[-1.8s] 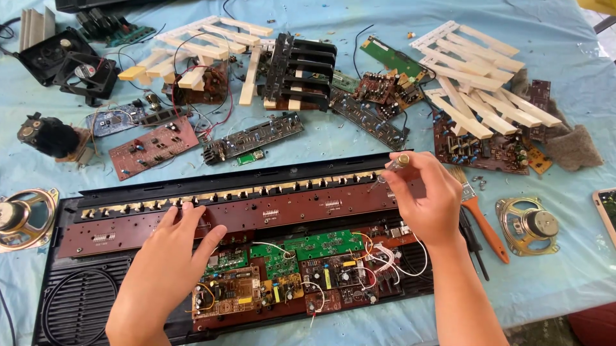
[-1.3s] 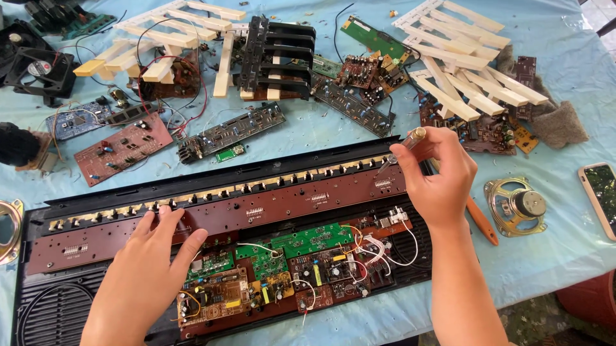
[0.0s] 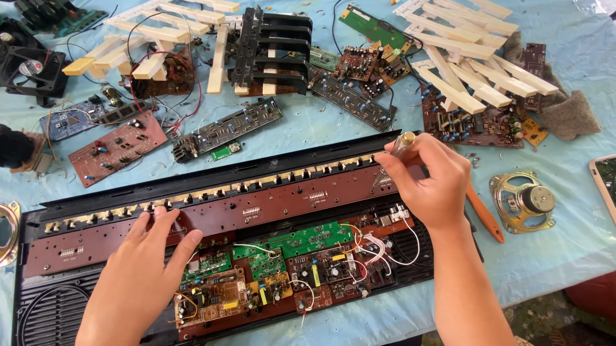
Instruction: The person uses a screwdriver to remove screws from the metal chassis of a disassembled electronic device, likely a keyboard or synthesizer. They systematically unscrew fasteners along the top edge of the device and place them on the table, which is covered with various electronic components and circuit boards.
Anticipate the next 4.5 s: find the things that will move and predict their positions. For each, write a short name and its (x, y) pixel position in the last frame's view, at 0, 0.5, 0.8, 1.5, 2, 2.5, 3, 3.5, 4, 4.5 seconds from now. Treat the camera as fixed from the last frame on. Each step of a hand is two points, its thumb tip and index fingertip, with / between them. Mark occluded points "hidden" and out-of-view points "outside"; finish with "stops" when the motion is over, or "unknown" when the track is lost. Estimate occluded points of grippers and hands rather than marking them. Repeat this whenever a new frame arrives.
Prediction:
clear-handled screwdriver with brass cap: (393, 157) (396, 154) (395, 156) (395, 155) (385, 164) (395, 159) (383, 163) (381, 169) (358, 179) (355, 181)
left hand: (197, 237)/(179, 214) (197, 237)/(178, 216) (196, 237)/(177, 214) (196, 236)/(179, 215) (197, 235)/(180, 217) (196, 234)/(180, 222) (200, 237)/(180, 214) (194, 222)/(175, 209) (190, 221)/(171, 210) (193, 226)/(174, 210)
right hand: (381, 153)/(396, 162) (384, 150)/(394, 152) (386, 149)/(394, 153) (383, 152)/(390, 150) (373, 163)/(382, 162) (379, 158)/(394, 158) (371, 170)/(380, 167) (358, 167)/(380, 170) (347, 184)/(356, 173) (343, 190)/(356, 181)

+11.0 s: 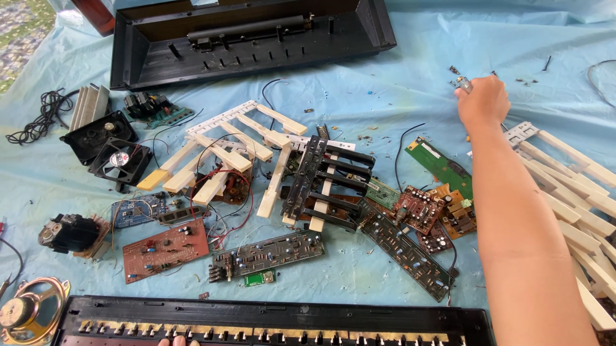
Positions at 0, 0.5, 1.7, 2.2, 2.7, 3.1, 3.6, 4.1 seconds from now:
clear-handled screwdriver with brass cap: (467, 88) (511, 77) outside outside outside outside outside outside
right hand: (461, 92)/(470, 102) (484, 83)/(475, 83) outside outside outside outside outside outside

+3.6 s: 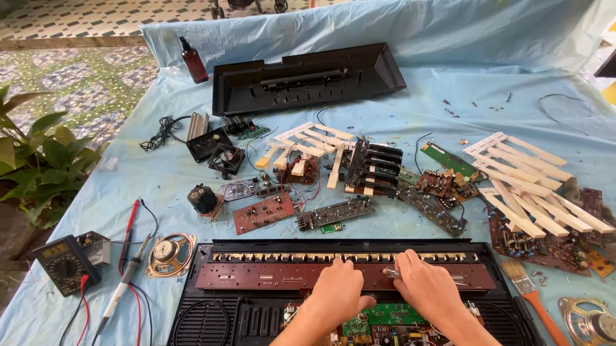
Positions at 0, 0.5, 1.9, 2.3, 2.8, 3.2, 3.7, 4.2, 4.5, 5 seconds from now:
clear-handled screwdriver with brass cap: (398, 275) (401, 279) (398, 277) (395, 274) (422, 265) (415, 276) (400, 271) (490, 279) (478, 277) (472, 279)
left hand: (375, 302)/(349, 292) (377, 303)/(350, 290) (376, 301)/(345, 292) (376, 299)/(347, 290) (376, 300)/(351, 284) (376, 298)/(355, 280) (375, 297)/(356, 282) (374, 297)/(355, 280) stops
right hand: (398, 279)/(405, 273) (408, 274)/(408, 275) (417, 277)/(405, 271) (415, 278)/(403, 269) (421, 269)/(413, 263) (406, 275)/(404, 260) (397, 270)/(401, 269) (469, 277)/(473, 280) (461, 277)/(464, 283) (466, 278)/(472, 284)

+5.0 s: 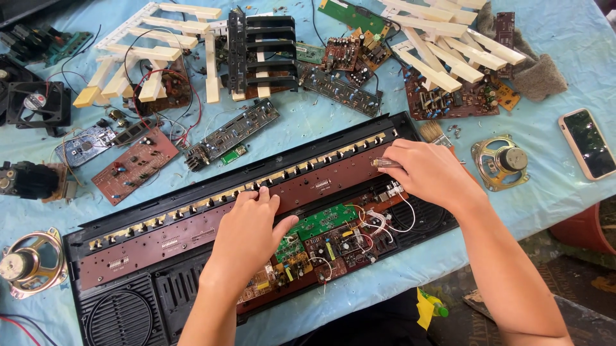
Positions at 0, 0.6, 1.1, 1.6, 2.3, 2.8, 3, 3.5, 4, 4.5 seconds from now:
clear-handled screwdriver with brass cap: (392, 164) (390, 178) (410, 162) (400, 167) (411, 174) (424, 126) (418, 131) (413, 130) (406, 129) (406, 143)
right hand: (386, 166)/(393, 169) (386, 176)/(388, 172) (402, 163)/(404, 160) (396, 165)/(399, 167) (400, 173)/(389, 169) (412, 129)/(415, 132) (410, 123)/(413, 113) (406, 121)/(409, 114) (394, 134)/(401, 109) (409, 142)/(439, 125)

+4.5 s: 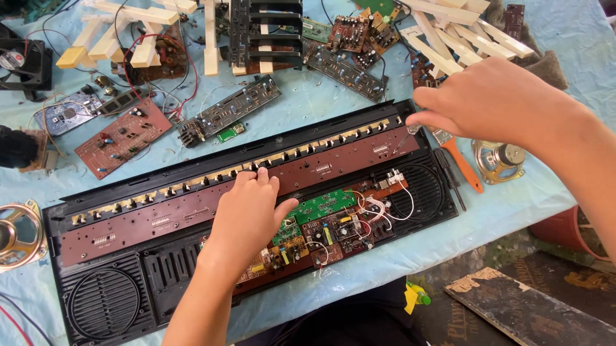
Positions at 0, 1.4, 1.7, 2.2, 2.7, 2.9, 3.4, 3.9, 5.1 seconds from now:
clear-handled screwdriver with brass cap: (414, 126) (413, 129) (412, 131) (413, 131) (412, 132) (411, 133) (414, 135) (411, 133) (402, 130)
right hand: (418, 125)/(449, 109) (417, 135)/(438, 121) (413, 147)/(406, 116) (420, 140)/(427, 124) (413, 138)/(425, 119) (419, 137)/(436, 125) (420, 143)/(435, 127) (419, 136)/(425, 124) (400, 137)/(429, 124)

